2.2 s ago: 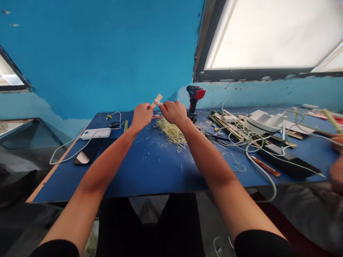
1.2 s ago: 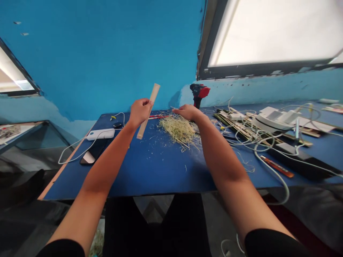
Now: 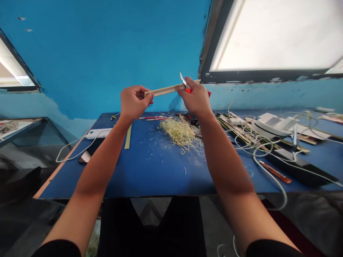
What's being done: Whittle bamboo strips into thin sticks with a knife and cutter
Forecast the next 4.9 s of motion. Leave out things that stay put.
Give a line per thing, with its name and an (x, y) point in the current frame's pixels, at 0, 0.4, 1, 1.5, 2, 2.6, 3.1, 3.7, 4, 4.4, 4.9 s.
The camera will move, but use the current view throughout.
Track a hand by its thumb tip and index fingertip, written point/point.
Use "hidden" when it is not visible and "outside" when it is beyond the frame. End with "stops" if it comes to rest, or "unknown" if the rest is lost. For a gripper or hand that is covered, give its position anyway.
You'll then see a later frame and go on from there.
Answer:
flat bamboo strip: (170, 89) (164, 75) (171, 74) (176, 76) (174, 85) (174, 93) (168, 91) (158, 90) (154, 94) (163, 95) (165, 65)
red-handled knife: (188, 89) (164, 97) (168, 95) (188, 83) (189, 87) (190, 92) (193, 92) (193, 101) (185, 94) (179, 98) (167, 92)
left hand: (152, 94)/(150, 94) (152, 93)/(150, 94) (159, 92)/(153, 94) (164, 92)/(154, 97) (162, 97)/(152, 101) (161, 100)/(151, 102) (155, 100)/(142, 99) (149, 97)/(137, 99) (146, 93)/(137, 92) (155, 98)/(152, 93) (152, 93)/(148, 95)
right hand: (179, 88)/(181, 80) (156, 94)/(161, 104) (163, 90)/(170, 107) (181, 79)/(187, 97) (185, 81)/(191, 97) (187, 88)/(190, 101) (192, 88)/(192, 101) (189, 98)/(191, 104) (173, 102)/(177, 91) (171, 102)/(168, 103) (163, 87)/(166, 105)

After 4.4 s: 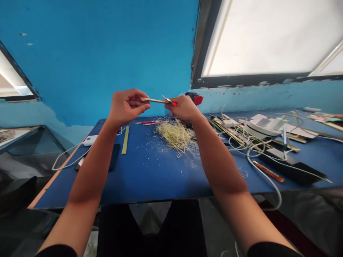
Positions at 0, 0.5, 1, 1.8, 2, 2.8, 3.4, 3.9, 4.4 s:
flat bamboo strip: (156, 101) (155, 74) (157, 79) (161, 86) (159, 89) (159, 88) (156, 97) (155, 92) (163, 103)
red-handled knife: (173, 103) (158, 98) (162, 96) (164, 96) (173, 91) (166, 93) (182, 103) (189, 98) (192, 92)
left hand: (148, 104)/(145, 100) (145, 99)/(141, 101) (149, 99)/(144, 106) (151, 99)/(145, 104) (150, 98)/(144, 104) (149, 96)/(137, 103) (141, 93)/(131, 100) (134, 91)/(125, 97) (148, 99)/(152, 108)
right hand: (165, 107)/(163, 108) (152, 95)/(158, 110) (158, 91)/(170, 108) (158, 90)/(171, 107) (167, 86)/(176, 103) (163, 89)/(172, 105) (178, 101)/(182, 111) (181, 88)/(182, 92) (186, 77)/(182, 86)

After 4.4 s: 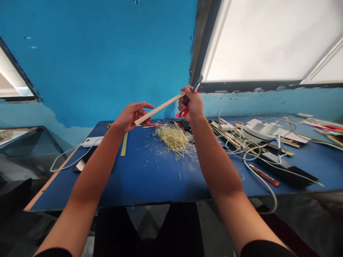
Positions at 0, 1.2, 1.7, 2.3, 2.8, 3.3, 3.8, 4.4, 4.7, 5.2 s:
flat bamboo strip: (162, 107) (153, 97) (164, 105) (153, 115) (146, 109) (146, 106) (150, 106) (157, 111) stops
red-handled knife: (190, 97) (161, 107) (178, 93) (181, 117) (161, 113) (152, 121) (157, 114) (170, 107) (161, 113) (164, 111)
left hand: (148, 103)/(152, 111) (148, 99)/(151, 109) (159, 106)/(159, 117) (151, 116)/(151, 121) (142, 105)/(148, 113) (138, 92)/(150, 108) (138, 92)/(155, 109) (151, 96)/(159, 114) (145, 94)/(155, 115) (154, 109)/(154, 120)
right hand: (185, 84)/(181, 91) (154, 104)/(166, 114) (175, 90)/(182, 105) (174, 114)/(179, 122) (158, 112)/(166, 118) (147, 120)/(158, 124) (153, 113)/(163, 120) (167, 107)/(174, 114) (157, 112)/(167, 119) (161, 110)/(170, 117)

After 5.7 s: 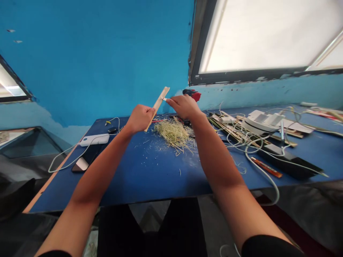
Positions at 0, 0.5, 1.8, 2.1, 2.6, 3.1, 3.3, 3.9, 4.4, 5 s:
flat bamboo strip: (157, 108) (159, 109) (158, 104) (155, 102) (162, 104) (153, 114) (151, 115) (138, 116) (119, 124) (141, 100)
red-handled knife: (170, 101) (176, 105) (169, 96) (161, 103) (177, 94) (170, 108) (170, 107) (162, 110) (178, 108) (164, 97)
left hand: (153, 109)/(153, 120) (156, 110)/(158, 119) (154, 106)/(160, 109) (152, 105)/(159, 107) (158, 109)/(163, 115) (148, 117)/(152, 122) (146, 117)/(149, 121) (133, 120)/(135, 123) (115, 126)/(118, 130) (148, 111)/(145, 111)
right hand: (166, 100)/(172, 109) (172, 105)/(180, 110) (165, 96)/(174, 107) (158, 101)/(168, 111) (174, 92)/(181, 104) (166, 106)/(173, 114) (166, 106)/(173, 114) (159, 109)/(167, 115) (173, 104)/(178, 112) (151, 102)/(152, 100)

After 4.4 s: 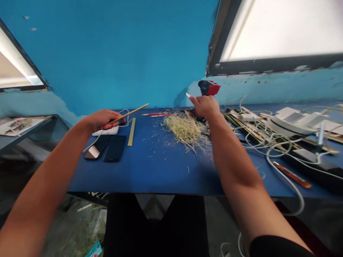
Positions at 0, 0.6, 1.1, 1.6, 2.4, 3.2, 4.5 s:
flat bamboo strip: (128, 114) (152, 89) (166, 93) (167, 85) (154, 76) (157, 72) hidden
red-handled knife: (192, 99) (178, 86) (177, 93) (176, 91) (161, 105) (175, 89) (175, 86)
left hand: (124, 116)/(127, 120) (158, 101)/(155, 101) (157, 94)/(161, 100) (157, 91)/(156, 103) (148, 84)/(150, 94) (150, 85)/(150, 96) unknown
right hand: (186, 95)/(191, 103) (163, 91)/(163, 89) (176, 93)/(169, 92) (168, 92)/(168, 85) (153, 104)/(167, 112) (168, 87)/(184, 98) (160, 88)/(175, 97)

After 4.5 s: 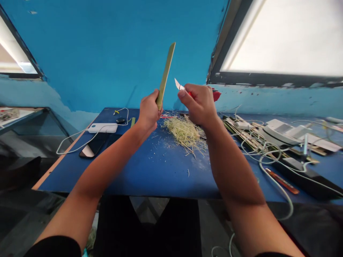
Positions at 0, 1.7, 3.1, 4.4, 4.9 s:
flat bamboo strip: hidden (181, 94) (176, 102) (172, 87) (181, 101)
red-handled knife: (185, 91) (190, 91) (199, 98) (176, 97) (199, 88)
right hand: (170, 91)/(183, 102) (187, 88)/(189, 104) (194, 95)/(201, 104) (171, 94)/(183, 107) (198, 84)/(197, 99)

